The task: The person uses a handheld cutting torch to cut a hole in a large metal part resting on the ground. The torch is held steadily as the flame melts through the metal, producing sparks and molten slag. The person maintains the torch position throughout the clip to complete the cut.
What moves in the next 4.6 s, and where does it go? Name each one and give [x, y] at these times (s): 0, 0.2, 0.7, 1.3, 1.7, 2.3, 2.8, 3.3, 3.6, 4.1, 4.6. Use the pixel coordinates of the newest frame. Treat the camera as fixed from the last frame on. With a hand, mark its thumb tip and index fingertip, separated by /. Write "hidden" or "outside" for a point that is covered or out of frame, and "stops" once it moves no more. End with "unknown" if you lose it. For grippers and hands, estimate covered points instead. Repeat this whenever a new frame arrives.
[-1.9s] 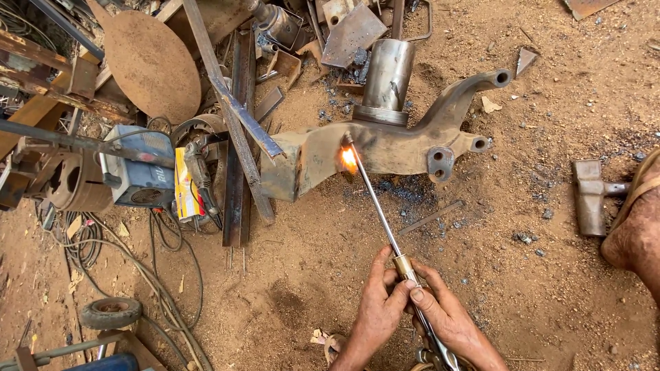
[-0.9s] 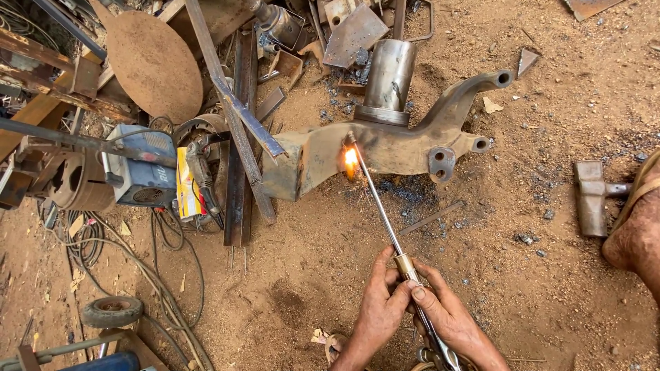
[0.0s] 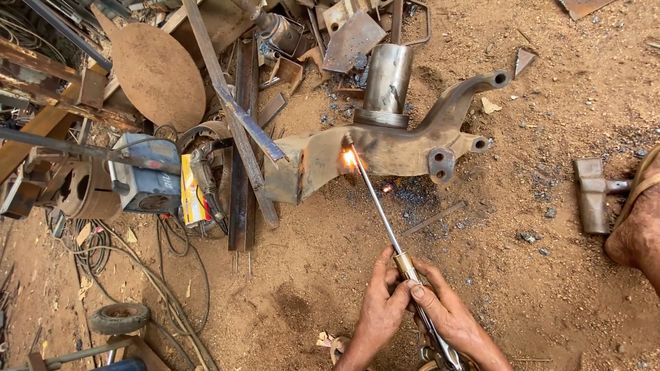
left hand: [412, 283]/[389, 249] [397, 282]/[396, 262] [409, 341]/[434, 338] [413, 338]/[425, 340] [420, 340]/[426, 341] [414, 337]/[424, 335] [403, 300]/[398, 279] [413, 284]/[394, 254] stops

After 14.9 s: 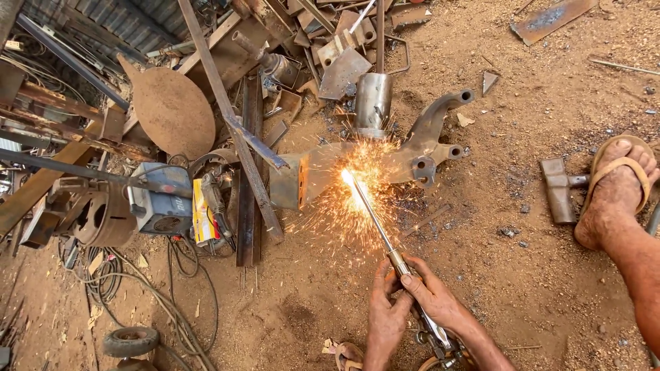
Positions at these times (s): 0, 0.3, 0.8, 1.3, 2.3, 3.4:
left hand: [414, 291]/[390, 259] [414, 291]/[390, 260] [414, 340]/[397, 319] unknown

